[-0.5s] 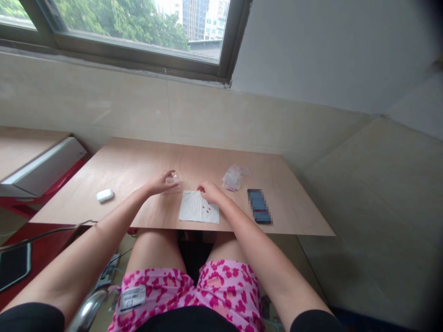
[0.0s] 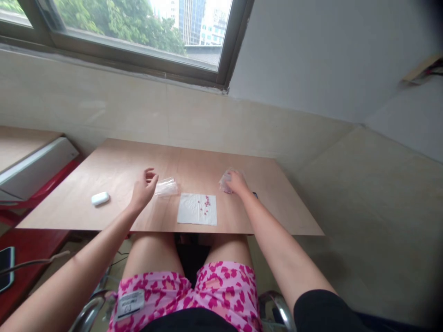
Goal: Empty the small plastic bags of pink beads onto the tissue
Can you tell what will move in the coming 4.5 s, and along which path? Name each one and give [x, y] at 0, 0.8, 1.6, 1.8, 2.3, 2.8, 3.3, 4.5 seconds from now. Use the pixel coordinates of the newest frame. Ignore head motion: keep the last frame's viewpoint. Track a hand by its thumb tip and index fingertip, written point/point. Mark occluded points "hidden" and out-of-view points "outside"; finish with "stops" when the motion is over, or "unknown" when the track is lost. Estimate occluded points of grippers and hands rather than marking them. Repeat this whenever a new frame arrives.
small clear plastic bag: [227, 182] [220, 186] [205, 220] [204, 219] [202, 233] [200, 234] [201, 228] [196, 235]
left hand: [160, 176]/[158, 170] [197, 224]/[199, 221] [200, 219]/[197, 223] [198, 215]/[196, 218] [206, 227]/[201, 238] [205, 229]/[196, 237] [203, 233]/[197, 240] [205, 243]/[206, 226]
right hand: [226, 182]/[225, 175] [217, 187]/[220, 186] [215, 219]/[212, 222] [214, 219]/[213, 223] [201, 234]/[202, 239] [200, 238]/[201, 245] [201, 232]/[205, 236] [202, 233]/[199, 238]

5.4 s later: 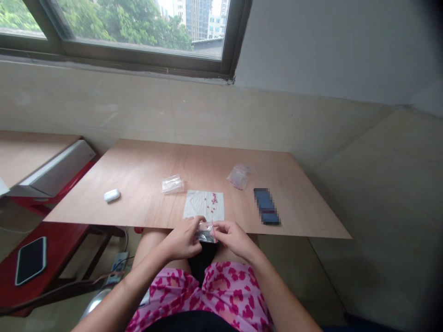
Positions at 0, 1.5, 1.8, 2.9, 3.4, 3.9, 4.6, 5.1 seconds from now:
small clear plastic bag: [206, 232] [201, 247] [201, 240] [197, 197] [194, 195] [171, 180] [177, 180] [177, 184]
left hand: [196, 244]/[207, 224] [208, 250]/[204, 256] [209, 239]/[208, 242] [201, 203]/[202, 194] [200, 200]/[202, 192] [169, 166]/[179, 171] [181, 179]/[179, 169] [183, 191]/[179, 172]
right hand: [210, 234]/[205, 231] [202, 261]/[195, 247] [209, 240]/[202, 236] unknown

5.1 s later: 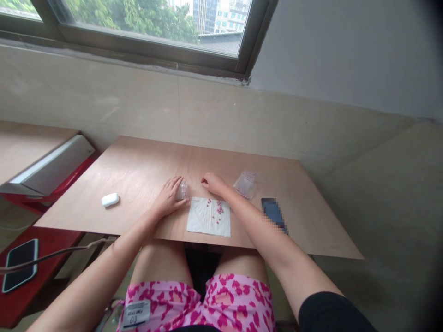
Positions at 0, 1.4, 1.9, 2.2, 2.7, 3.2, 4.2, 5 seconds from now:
small clear plastic bag: hidden hidden [245, 183] [248, 183] [235, 204] [215, 239] [213, 246] [214, 250]
left hand: [188, 198]/[184, 178] [206, 209]/[215, 203] [205, 207]/[213, 201] [209, 227]/[215, 224] [205, 236]/[207, 233] [214, 247]/[211, 252] [210, 253]/[206, 261] [214, 259]/[212, 263]
right hand: [204, 184]/[201, 185] [220, 202]/[214, 204] [245, 188]/[244, 178] [254, 186]/[253, 176] [234, 208]/[233, 207] [214, 248]/[215, 248] [216, 254]/[219, 257] [216, 255]/[211, 263]

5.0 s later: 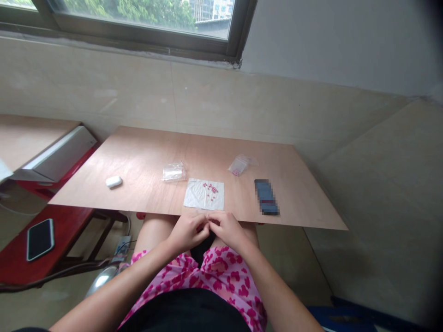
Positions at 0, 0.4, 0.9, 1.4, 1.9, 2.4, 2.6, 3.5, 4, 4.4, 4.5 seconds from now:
small clear plastic bag: [207, 219] [203, 225] [205, 229] [202, 216] [200, 189] [200, 189] [199, 186] [175, 166] [179, 168] [173, 172] [173, 172]
left hand: [207, 226]/[205, 230] [213, 234]/[211, 226] [212, 235]/[209, 239] [208, 220]/[206, 218] [202, 195]/[200, 186] [204, 195]/[201, 189] [204, 192]/[202, 185] [180, 164]/[180, 157] [185, 173]/[181, 160] [207, 222]/[211, 218] [205, 225]/[211, 222]
right hand: [209, 224]/[204, 229] [206, 226]/[204, 226] [204, 244]/[198, 234] [215, 208]/[209, 207] [222, 177]/[213, 175] [221, 178]/[212, 177] [222, 178]/[212, 177] [218, 179]/[210, 180] [225, 174]/[220, 174] [238, 169]/[240, 160] [238, 170]/[238, 162]

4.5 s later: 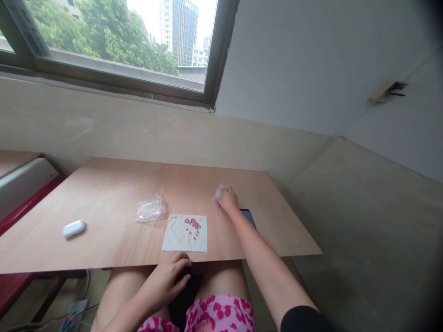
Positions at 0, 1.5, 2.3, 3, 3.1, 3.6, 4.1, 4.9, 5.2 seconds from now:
small clear plastic bag: [220, 194] [193, 252] [189, 266] [188, 260] [186, 262] [188, 267] [183, 275] [189, 289] [186, 290]
left hand: [187, 274]/[194, 269] [186, 249]/[179, 248] [195, 260]/[192, 277] [190, 265]/[184, 278] [187, 267]/[181, 278] [194, 281]/[195, 251] [196, 273]/[194, 264] [196, 287]/[193, 304] [196, 301]/[192, 302]
right hand: [219, 200]/[220, 192] [197, 255]/[200, 259] [185, 273]/[187, 276] [185, 268]/[189, 273] [186, 269]/[190, 274] [188, 261]/[195, 259] [189, 267]/[186, 267] [189, 285]/[195, 300] [185, 290]/[177, 300]

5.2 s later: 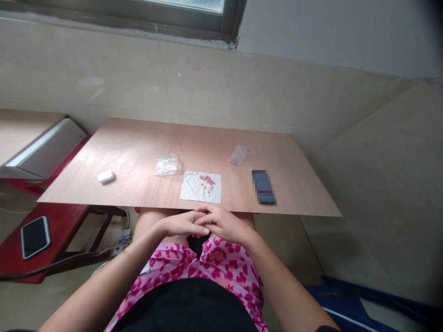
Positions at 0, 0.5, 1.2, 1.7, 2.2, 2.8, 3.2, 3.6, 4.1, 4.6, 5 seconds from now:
small clear plastic bag: [201, 227] [201, 231] [197, 217] [194, 185] [197, 183] [198, 181] [189, 171] [171, 153] [172, 164] stops
left hand: [210, 235]/[207, 236] [208, 240]/[205, 243] [205, 220]/[204, 218] [197, 188]/[195, 182] [200, 186]/[196, 182] [200, 186]/[197, 180] [193, 159]/[199, 166] [177, 141]/[178, 143] [178, 158]/[177, 155] [179, 163]/[180, 157] [175, 159]/[176, 155]
right hand: [200, 227]/[194, 232] [201, 242]/[193, 233] [212, 210]/[202, 210] [220, 174]/[216, 168] [216, 178]/[210, 170] [215, 175]/[210, 170] [218, 172]/[212, 170] [216, 173]/[210, 172] [215, 173]/[210, 172] [238, 156]/[242, 148] [238, 155]/[241, 150]

